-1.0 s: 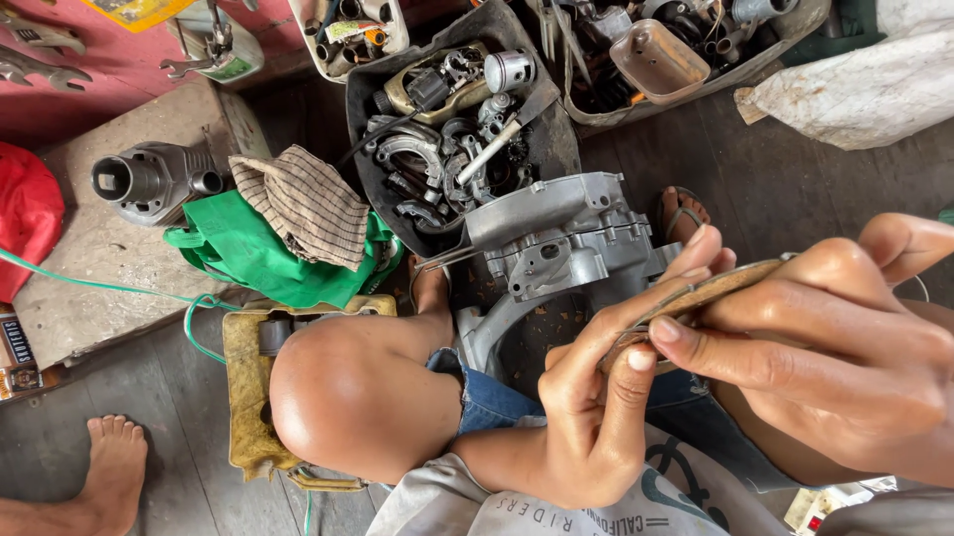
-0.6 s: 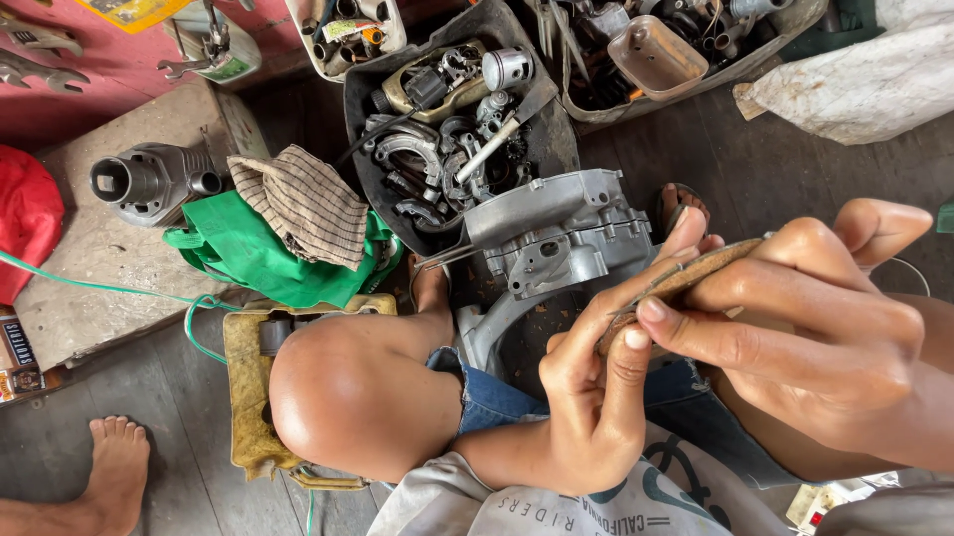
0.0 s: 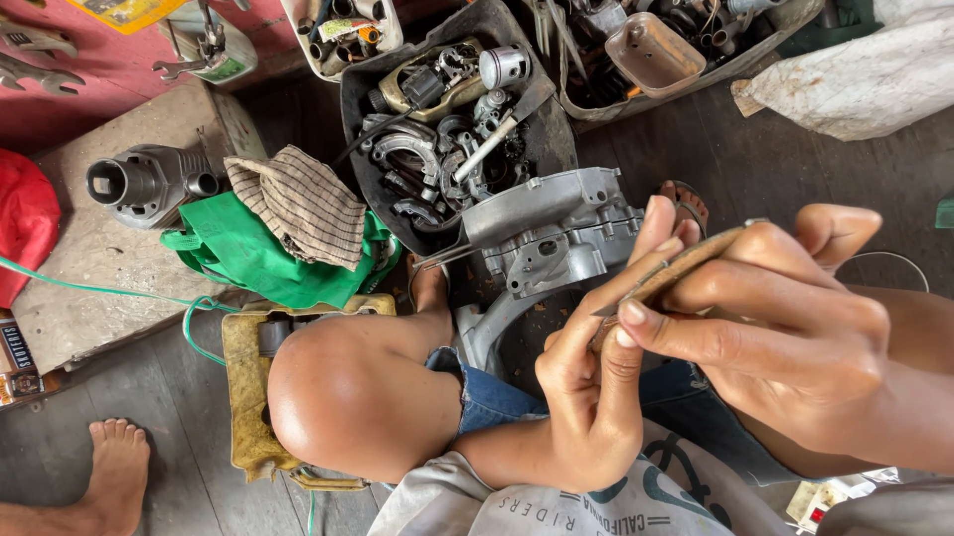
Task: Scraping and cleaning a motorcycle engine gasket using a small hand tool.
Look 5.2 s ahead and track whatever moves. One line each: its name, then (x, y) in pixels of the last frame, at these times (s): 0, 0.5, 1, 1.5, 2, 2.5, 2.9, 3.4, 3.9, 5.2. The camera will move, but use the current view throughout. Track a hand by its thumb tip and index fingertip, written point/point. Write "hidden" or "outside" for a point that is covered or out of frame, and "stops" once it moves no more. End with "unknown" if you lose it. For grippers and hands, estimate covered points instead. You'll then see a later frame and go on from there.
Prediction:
brown ring-shaped gasket: (678, 271) (672, 283) (657, 288) (621, 306) (597, 318) (719, 295) (763, 314) (738, 316) (722, 315) (714, 301)
small thin metal scraper blade: hidden (611, 295) (621, 291) (629, 288) (637, 284) (672, 290) (708, 317) (686, 322) (671, 326) hidden
left hand: (629, 327)/(659, 243) (611, 318)/(656, 238) (622, 323)/(657, 259) (547, 400)/(565, 382) (583, 315)/(596, 276) (672, 343)/(698, 236) (693, 367)/(756, 249) (672, 367)/(727, 260) (652, 366)/(702, 263) (682, 344)/(725, 260)
right hand: (671, 315)/(616, 315) (643, 301)/(647, 281) (645, 312)/(646, 298) (665, 291)/(662, 294) (663, 286)/(667, 280) (724, 321)/(700, 278) (743, 333)/(735, 318) (727, 328)/(725, 322) (707, 335)/(708, 326) (710, 325)/(670, 326)

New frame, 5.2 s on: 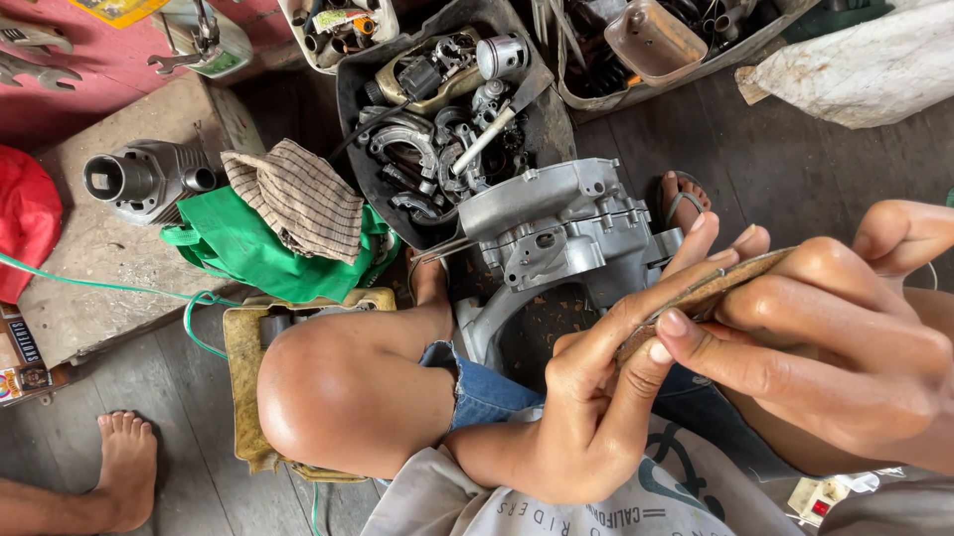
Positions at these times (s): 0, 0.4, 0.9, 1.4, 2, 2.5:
brown ring-shaped gasket: (704, 298) (699, 295) (697, 307) (683, 292) (695, 287) (676, 291)
small thin metal scraper blade: hidden hidden (640, 310) (644, 307) (669, 316) hidden
left hand: (669, 342)/(716, 255) (663, 339)/(705, 254) (626, 353)/(675, 247) (626, 349)/(658, 231) (649, 383)/(664, 267) (614, 370)/(650, 280)
right hand: (702, 321)/(660, 322) (706, 312)/(645, 313) (677, 320)/(677, 294) (691, 296)/(669, 305) (687, 306)/(682, 314) (662, 310)/(657, 310)

